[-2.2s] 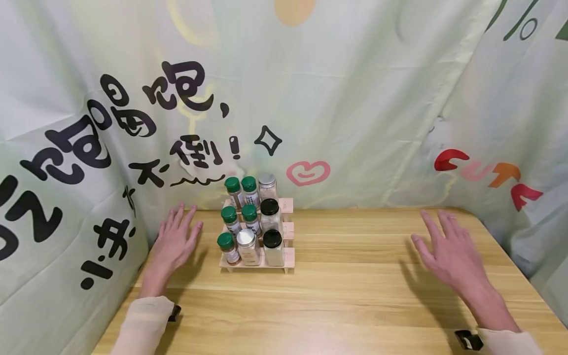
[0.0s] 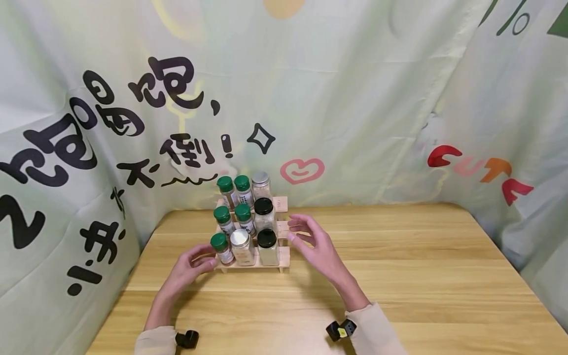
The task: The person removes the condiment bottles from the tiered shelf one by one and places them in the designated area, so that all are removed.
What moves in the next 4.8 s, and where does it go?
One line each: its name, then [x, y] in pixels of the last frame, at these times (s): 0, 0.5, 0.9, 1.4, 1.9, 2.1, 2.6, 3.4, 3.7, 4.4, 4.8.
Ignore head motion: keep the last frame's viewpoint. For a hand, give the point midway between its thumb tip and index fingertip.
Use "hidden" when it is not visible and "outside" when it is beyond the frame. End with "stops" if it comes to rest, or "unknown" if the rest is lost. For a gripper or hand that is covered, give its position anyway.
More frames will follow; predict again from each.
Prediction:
small black-lidded glass jar: [267, 247] [267, 247] [267, 247] [268, 247] [268, 247] [269, 247] [281, 243] [304, 227] [310, 218] stops
right hand: [293, 227] [283, 237] [276, 244] [276, 244] [277, 245] [278, 245] [289, 237] [315, 225] [319, 213] stops

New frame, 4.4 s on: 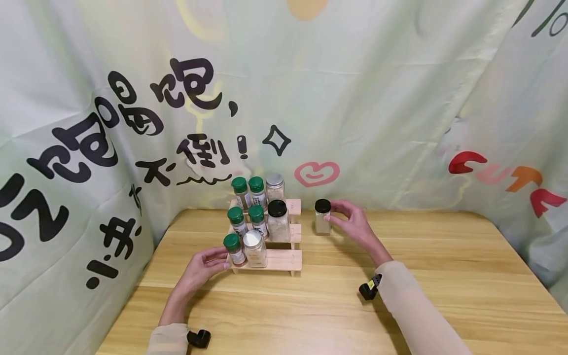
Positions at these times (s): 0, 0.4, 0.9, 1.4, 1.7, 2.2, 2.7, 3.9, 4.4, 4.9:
right hand: [331, 211] [333, 214] [339, 209] [343, 208] [335, 213] [309, 228] [282, 241] [255, 243] [254, 245] [262, 247]

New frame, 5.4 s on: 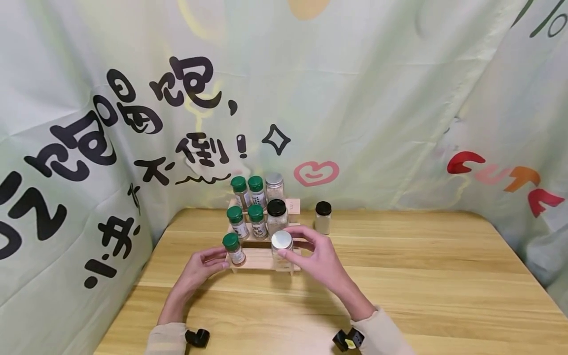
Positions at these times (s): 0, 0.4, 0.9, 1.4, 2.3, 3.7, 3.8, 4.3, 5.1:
silver-lidded glass jar: [282, 250] [301, 246] [314, 243] [332, 237] [347, 227] [351, 219] stops
right hand: [285, 243] [305, 239] [321, 237] [340, 229] [356, 219] [364, 208] [367, 207] [370, 201] [343, 211]

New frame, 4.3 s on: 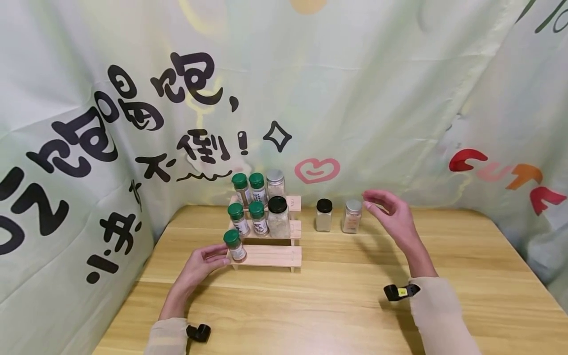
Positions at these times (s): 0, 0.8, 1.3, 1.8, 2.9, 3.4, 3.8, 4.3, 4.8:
right hand: [371, 199] [343, 209] [317, 223] [285, 239] [247, 241] [237, 238] [235, 239] [236, 239] [242, 240]

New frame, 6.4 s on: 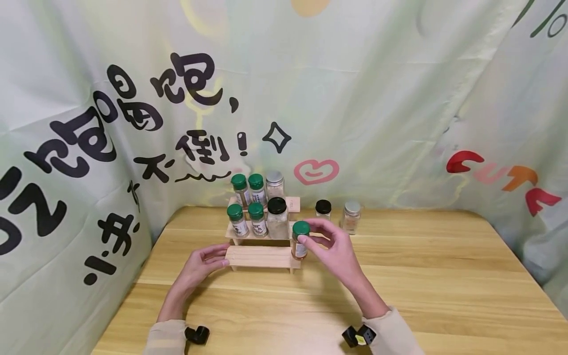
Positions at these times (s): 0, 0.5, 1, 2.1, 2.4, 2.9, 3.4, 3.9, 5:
green-capped red spice bottle: [300, 240] [316, 231] [332, 225] [364, 222] [370, 222] [378, 221] stops
right hand: [306, 233] [322, 223] [340, 217] [373, 212] [379, 212] [387, 212] [393, 212] [393, 212] [404, 205]

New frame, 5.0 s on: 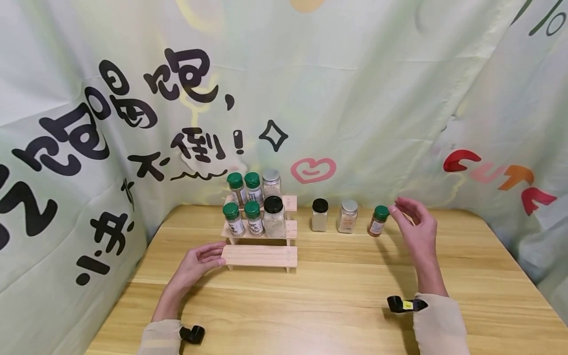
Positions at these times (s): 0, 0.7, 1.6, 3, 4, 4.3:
larger black-lidded glass jar: [274, 216] [274, 216] [274, 216] [273, 217] [278, 224] [282, 226]
right hand: [400, 204] [370, 204] [314, 212] [275, 205] [279, 212] [283, 214]

